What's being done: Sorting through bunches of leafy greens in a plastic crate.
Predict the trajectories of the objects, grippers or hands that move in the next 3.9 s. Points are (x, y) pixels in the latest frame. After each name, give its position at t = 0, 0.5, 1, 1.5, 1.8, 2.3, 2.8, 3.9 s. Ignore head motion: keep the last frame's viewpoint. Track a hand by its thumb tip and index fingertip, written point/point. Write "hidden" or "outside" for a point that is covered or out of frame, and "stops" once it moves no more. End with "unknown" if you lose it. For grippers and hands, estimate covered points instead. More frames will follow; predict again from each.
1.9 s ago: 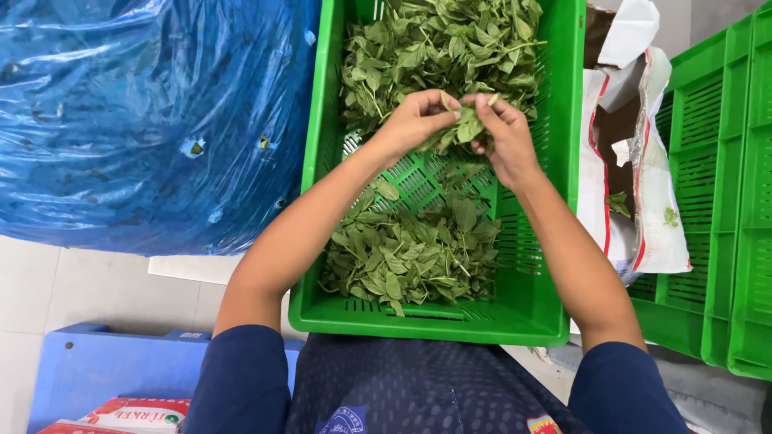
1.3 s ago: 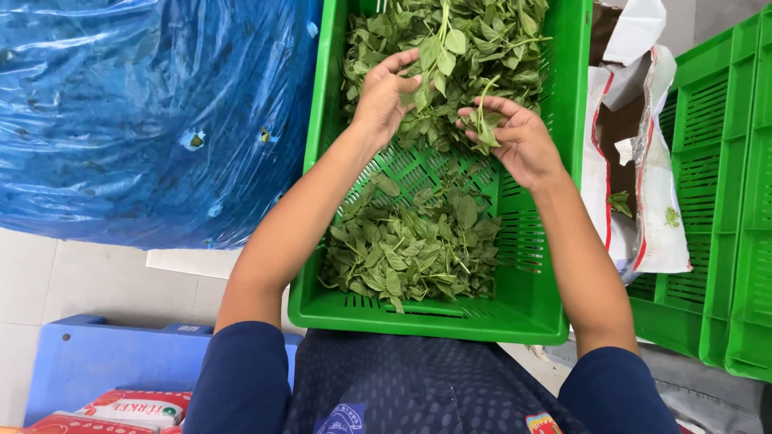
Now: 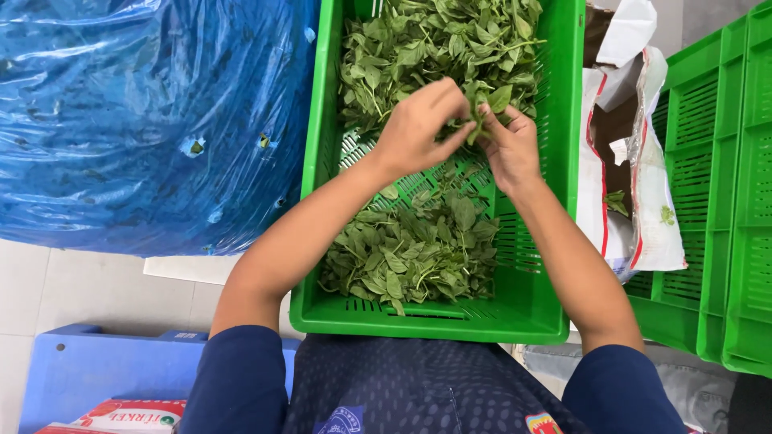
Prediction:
leafy green sprig: hidden hidden hidden (517, 10) (504, 88) (474, 224) hidden hidden
left hand: (466, 124)/(456, 110) (469, 128)/(464, 102) (425, 84)/(419, 74) (426, 89)/(419, 78) (459, 102)/(450, 78) (455, 218)/(460, 209) (418, 194)/(412, 176) (405, 171)/(401, 139)
right hand: (487, 108)/(481, 104) (480, 116)/(476, 109) (458, 186)/(449, 160) (532, 21)/(534, 12) (517, 101)/(513, 97) (464, 195)/(464, 186) (508, 104)/(500, 91) (430, 98)/(421, 45)

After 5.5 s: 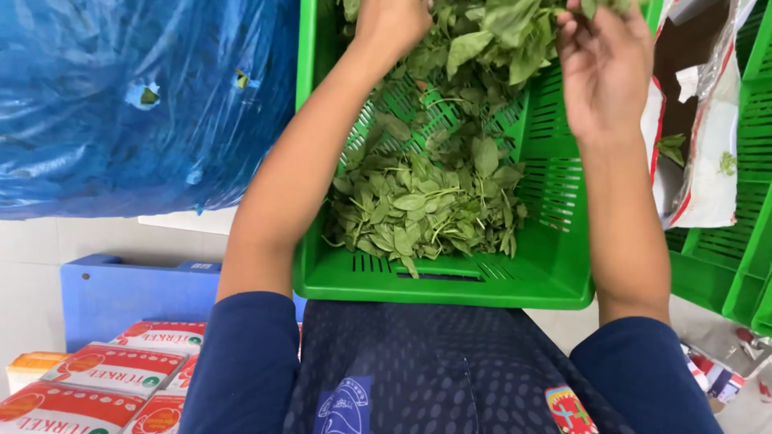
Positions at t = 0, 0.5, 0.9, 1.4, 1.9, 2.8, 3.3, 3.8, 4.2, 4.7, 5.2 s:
bunch of long-stemmed greens: (521, 30) (492, 82) (479, 92) (459, 91) (477, 88) (513, 13) (508, 31) (520, 54) (532, 76) (538, 51) (550, 38)
right hand: (601, 5)/outside (545, 3)/(527, 9) (526, 3)/(523, 25) (478, 53)/(486, 29) (502, 48)/(495, 23) (503, 38)/(504, 20) (514, 40)/(512, 22) (501, 52)/(509, 31) (524, 70)/(526, 49) (540, 43)/(542, 17) (544, 9)/(533, 20)

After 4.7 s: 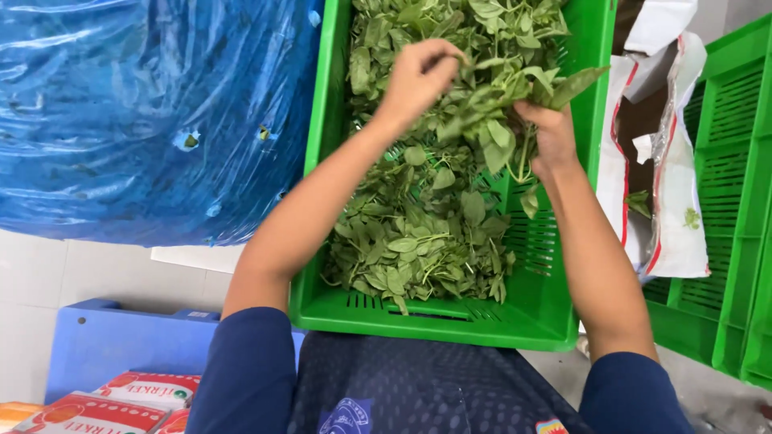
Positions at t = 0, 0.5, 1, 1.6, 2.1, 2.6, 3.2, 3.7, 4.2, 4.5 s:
bunch of long-stemmed greens: (509, 106) (517, 97) (511, 85) (544, 77) (466, 257) stops
bunch of leafy greens: hidden hidden hidden hidden hidden (436, 140) (462, 162) (483, 125) (461, 126) (472, 139)
left hand: (460, 64)/(469, 66) (478, 121)/(470, 109) (455, 70)/(452, 78) (459, 75)/(446, 90) (436, 39)/(444, 55) (449, 65)/(453, 78) (473, 118)/(474, 139) (453, 101)/(458, 116) (453, 115)/(454, 114) (459, 131)/(447, 134)
right hand: (517, 103)/(517, 83) (518, 77)/(510, 86) (518, 77)/(506, 96) (552, 68)/(553, 69) (440, 188)/(438, 182) (442, 139)/(451, 132) (488, 137)/(476, 132) (509, 78)/(504, 88) (463, 111)/(459, 101) (467, 133)/(468, 134)

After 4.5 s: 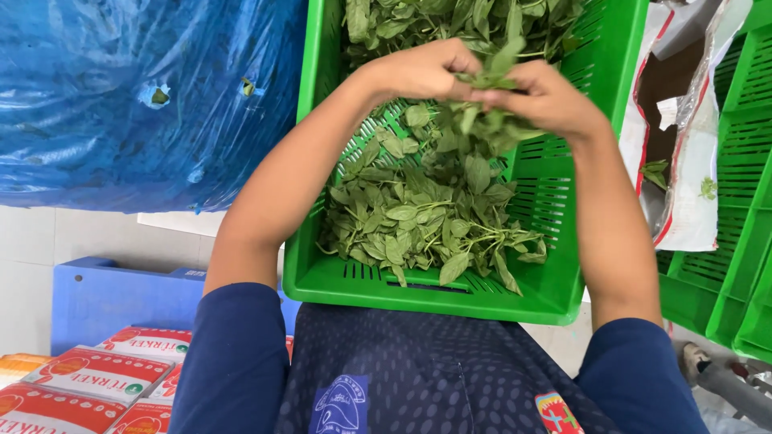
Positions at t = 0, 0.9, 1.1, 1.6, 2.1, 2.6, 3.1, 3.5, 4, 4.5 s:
bunch of leafy greens: (492, 106) (518, 74) (504, 89) (511, 108) (507, 68) (512, 67) (499, 107) (512, 114) (517, 117) (575, 147)
left hand: (480, 97)/(466, 100) (468, 91)/(461, 79) (471, 75)/(463, 65) (490, 91)/(490, 102) (493, 36)/(479, 54) (474, 71)/(484, 50) (462, 101)/(458, 98) (491, 103)/(473, 118) (502, 95)/(493, 110) (501, 74)/(482, 106)
right hand: (488, 99)/(488, 100) (542, 20)/(526, 44) (476, 88)/(488, 67) (489, 102)/(487, 106) (503, 36)/(494, 39) (500, 44)/(490, 44) (472, 117)/(490, 97) (512, 115)/(509, 91) (504, 108)/(490, 102) (567, 134)/(553, 143)

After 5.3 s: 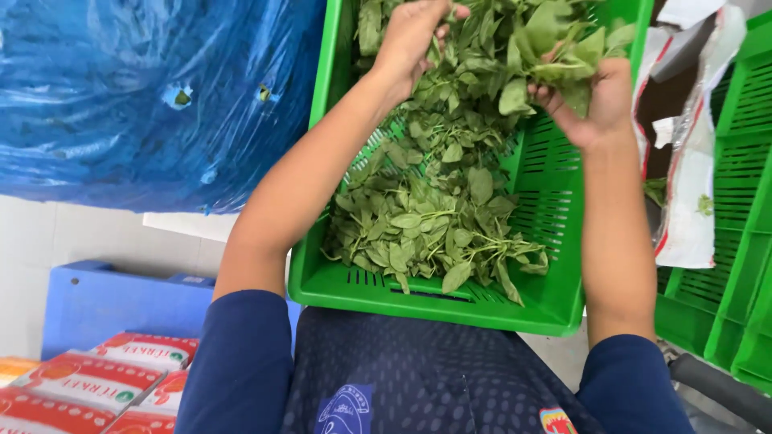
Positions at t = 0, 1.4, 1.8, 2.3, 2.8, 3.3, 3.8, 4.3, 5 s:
small bunch of leafy greens: hidden (462, 132) (500, 77) (500, 72) (493, 67) (495, 66) (500, 92) (490, 98) (527, 153)
left hand: (449, 3)/(463, 16) outside/(466, 25) (463, 3)/(460, 33) (475, 34)/(476, 52) (487, 40)/(480, 45) (476, 25)/(469, 34) (487, 49)/(483, 47) (467, 92)/(463, 84) (478, 31)/(466, 30)
right hand: (582, 57)/(560, 50) (484, 129)/(478, 109) (511, 73)/(506, 71) (512, 53)/(505, 51) (490, 87)/(494, 48) (515, 95)/(512, 32) (503, 92)/(498, 30) (493, 73)/(469, 82) (534, 167)/(517, 156)

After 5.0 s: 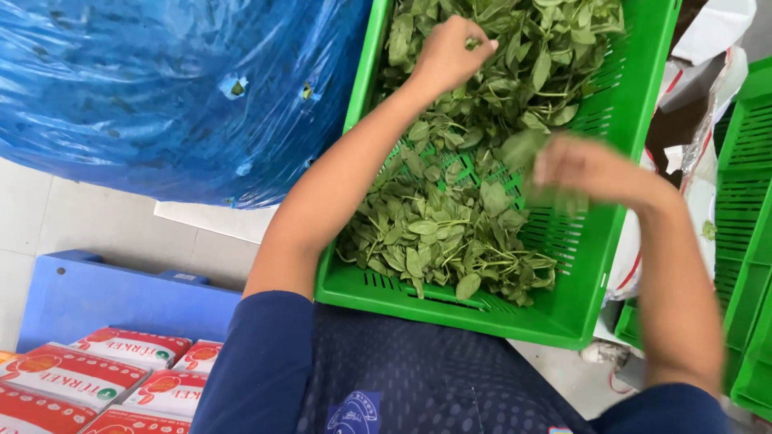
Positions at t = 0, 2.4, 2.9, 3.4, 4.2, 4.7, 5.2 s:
small leafy sprig: hidden hidden hidden hidden (484, 111) (482, 121) (520, 76)
right hand: (543, 180)/(526, 169) (523, 285)/(497, 275) (517, 118)/(535, 99) (544, 98)/(545, 93) (485, 112)/(503, 110) (494, 121)/(494, 109) (539, 95)/(548, 71)

